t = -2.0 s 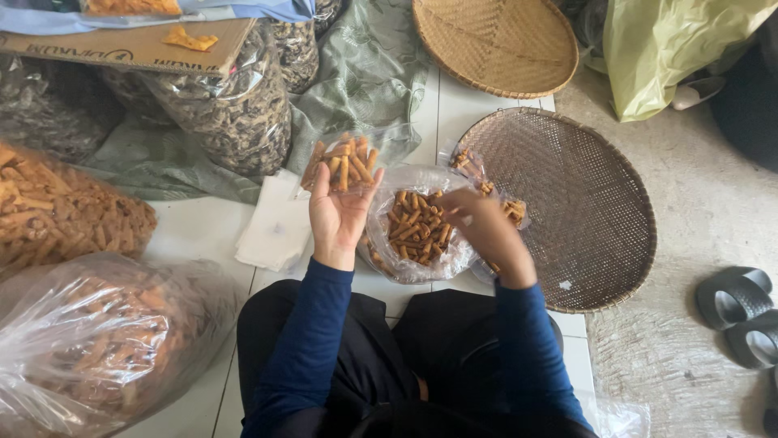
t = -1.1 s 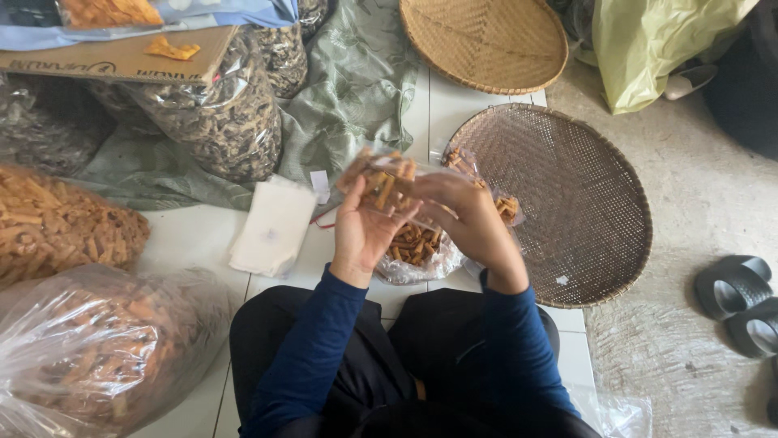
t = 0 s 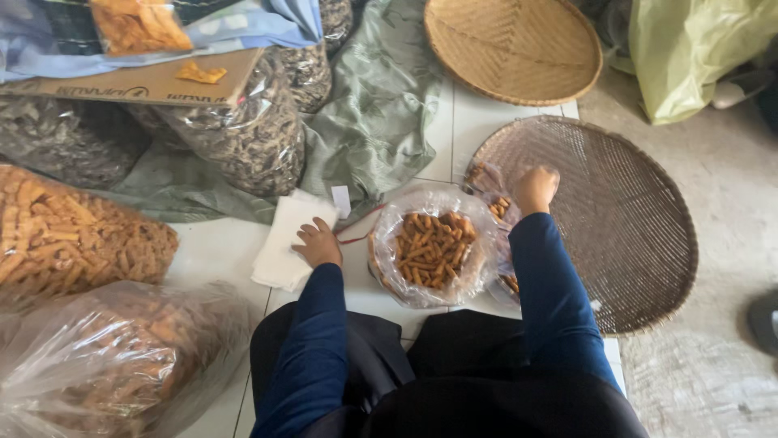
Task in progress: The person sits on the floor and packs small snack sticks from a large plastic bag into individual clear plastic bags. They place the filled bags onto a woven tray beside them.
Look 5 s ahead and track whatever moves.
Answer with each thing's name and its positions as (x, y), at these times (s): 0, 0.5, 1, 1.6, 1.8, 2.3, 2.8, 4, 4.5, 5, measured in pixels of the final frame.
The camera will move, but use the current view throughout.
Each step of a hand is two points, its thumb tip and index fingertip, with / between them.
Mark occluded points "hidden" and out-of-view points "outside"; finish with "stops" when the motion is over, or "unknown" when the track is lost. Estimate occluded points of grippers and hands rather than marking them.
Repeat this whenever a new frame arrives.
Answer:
small clear snack bag: (295, 241) (301, 253) (314, 219) (385, 182) (368, 179) (426, 242) (421, 232) (444, 275) (296, 208) (343, 207)
left hand: (321, 220)/(309, 204) (318, 222)/(308, 214) (321, 214)/(322, 216) (364, 181)/(361, 174) (375, 187)/(346, 199) (413, 229)/(405, 225) (454, 326)/(444, 269) (438, 265)/(429, 210) (239, 203)/(244, 184) (295, 200)/(312, 188)
right hand: (519, 166)/(527, 173) (493, 187)/(505, 182) (545, 219)/(551, 209) (516, 231)/(525, 212) (502, 239)/(511, 215) (479, 270)/(459, 246) (441, 283)/(432, 262) (414, 274)/(405, 237) (409, 264)/(398, 249) (422, 220)/(431, 217)

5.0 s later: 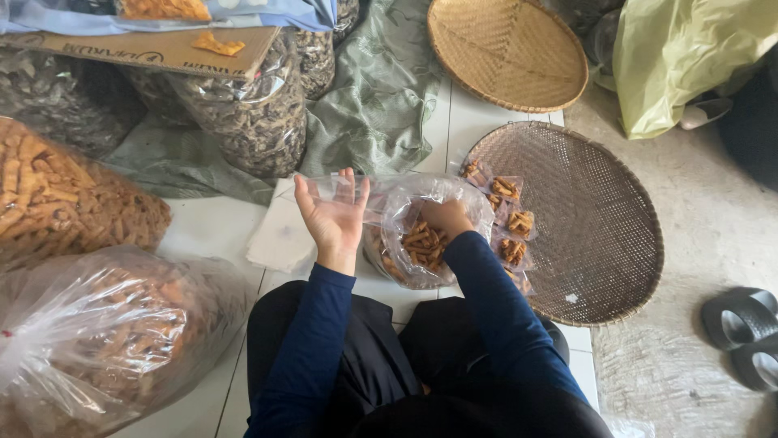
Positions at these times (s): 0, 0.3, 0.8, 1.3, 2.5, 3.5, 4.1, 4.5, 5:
small clear snack bag: (343, 192) (347, 195) (358, 195) (351, 195) (348, 191) (338, 195) (349, 196) stops
handful of orange snack sticks: hidden hidden hidden (415, 222) (395, 183) (325, 201) (344, 207) (347, 209) (350, 210)
handful of orange snack sticks: hidden hidden hidden hidden hidden hidden hidden (418, 234) (456, 189)
left hand: (297, 181)/(311, 172) (306, 180)/(322, 173) (317, 182)/(334, 174) (310, 190)/(334, 181) (305, 192)/(344, 190) (291, 195)/(321, 198) (302, 194)/(337, 184) (304, 194)/(338, 185) (309, 194)/(346, 185)
right hand: (414, 213)/(422, 211) (414, 218)/(431, 211) (400, 234)/(411, 203) (412, 234)/(404, 226) (394, 168)/(386, 148) (435, 205)/(428, 202) (399, 249)/(403, 221) (412, 246)/(413, 238) (454, 198)/(452, 189)

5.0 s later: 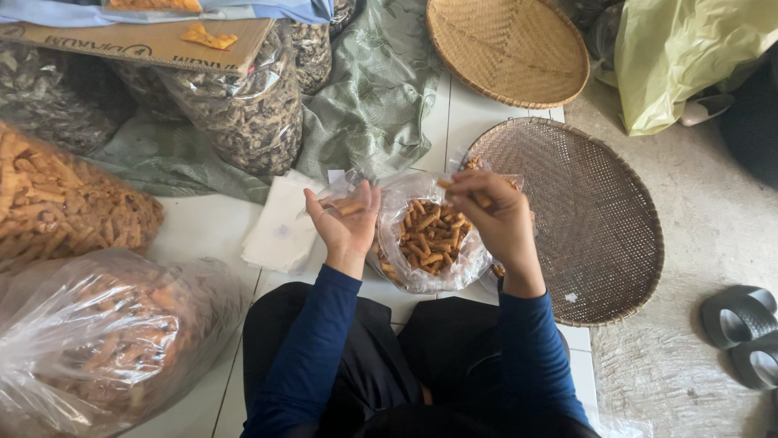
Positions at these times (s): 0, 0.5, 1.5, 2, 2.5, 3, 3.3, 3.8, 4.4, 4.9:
small clear snack bag: (349, 198) (357, 197) (357, 198) (354, 198) (354, 198) (353, 198) (349, 195) (361, 190) (372, 203) (374, 205)
handful of orange snack sticks: (456, 189) (414, 188) (364, 201) (361, 202) (361, 201) hidden hidden hidden hidden hidden
left hand: (305, 192)/(344, 182) (310, 192)/(343, 199) (310, 193)/(347, 185) (307, 193)/(343, 186) (308, 194)/(343, 183) (306, 196)/(344, 186) (297, 193)/(336, 177) (337, 175)/(352, 163) (337, 185)/(361, 172) (332, 194)/(351, 177)
right hand: (454, 197)/(452, 188) (408, 184)/(397, 169) (415, 262)/(404, 238) (417, 249)/(409, 238) (444, 194)/(441, 180) (380, 190)/(365, 162) (436, 196)/(433, 182) (455, 245)/(454, 238) stops

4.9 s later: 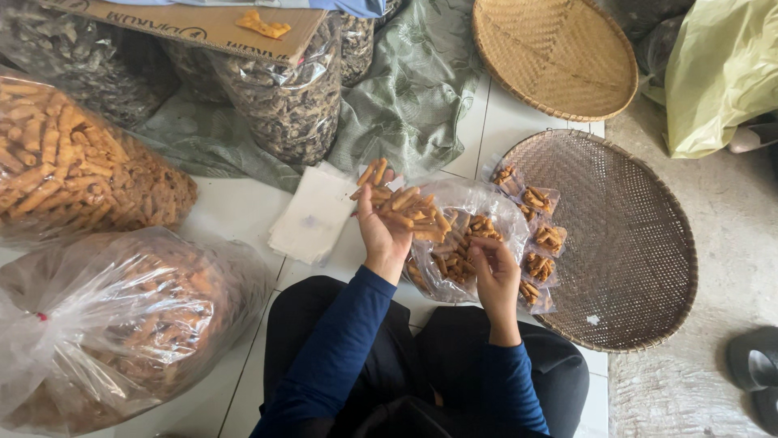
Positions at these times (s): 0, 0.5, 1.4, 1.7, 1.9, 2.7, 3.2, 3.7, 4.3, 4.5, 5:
left hand: (362, 189)/(381, 173) (353, 194)/(375, 169) (359, 194)/(376, 168) (366, 187)/(378, 169) (373, 193)/(379, 168) (388, 201)/(382, 169) (389, 198)/(386, 168) (390, 196)/(385, 168) stops

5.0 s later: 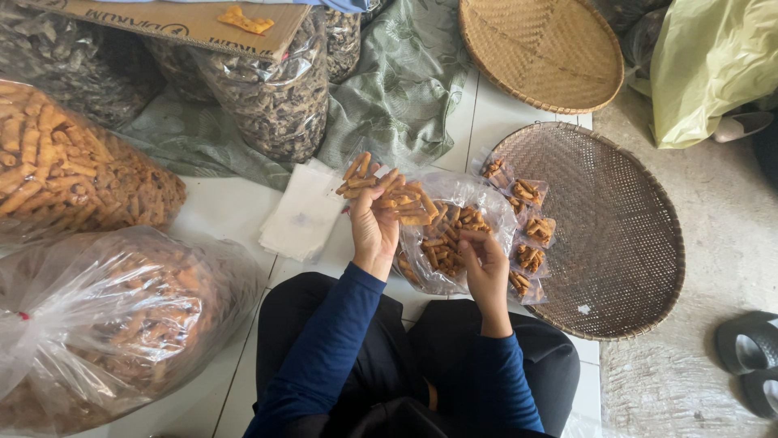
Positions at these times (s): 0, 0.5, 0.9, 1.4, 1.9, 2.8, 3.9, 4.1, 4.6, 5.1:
small clear snack bag: (388, 193) (385, 192) (378, 188) (377, 186) (374, 184) (372, 180) (370, 178) (372, 177) (375, 179) (404, 185)
left hand: (376, 188)/(374, 165) (343, 180)/(363, 160) (337, 181)/(358, 164) (337, 184)/(361, 163) (335, 181)/(358, 159) (349, 178)/(368, 161) (342, 175)/(360, 156) (345, 180)/(366, 160) (346, 182)/(368, 160) (379, 175)/(411, 164)
right hand: (464, 243)/(464, 234) (443, 248)/(438, 234) (445, 239)/(438, 226) (427, 237)/(432, 229) (428, 226)/(429, 219) (404, 213)/(382, 179) (420, 241)/(421, 226) (422, 236)/(423, 227) (489, 221)/(489, 208) (433, 233)/(430, 194)

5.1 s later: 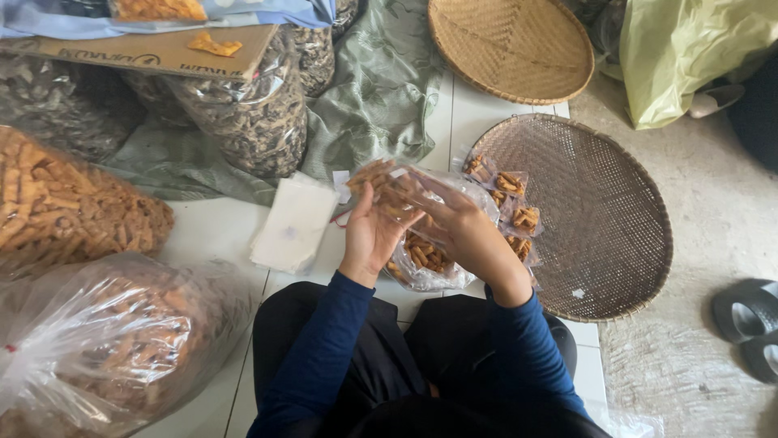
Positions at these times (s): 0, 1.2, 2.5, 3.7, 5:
small clear snack bag: (384, 189) (534, 278) hidden (542, 283) (542, 283)
small empty clear plastic bag: hidden (290, 224) (307, 145) (433, 185) (344, 191)
left hand: (363, 181)/(392, 168) (314, 206)/(308, 191) (329, 154)/(297, 153) (408, 212)/(430, 192) (293, 177)/(323, 172)
right hand: (418, 233)/(411, 194) (530, 263)/(538, 273) (529, 242)/(533, 229) (430, 262)/(430, 228) (394, 209)/(401, 208)

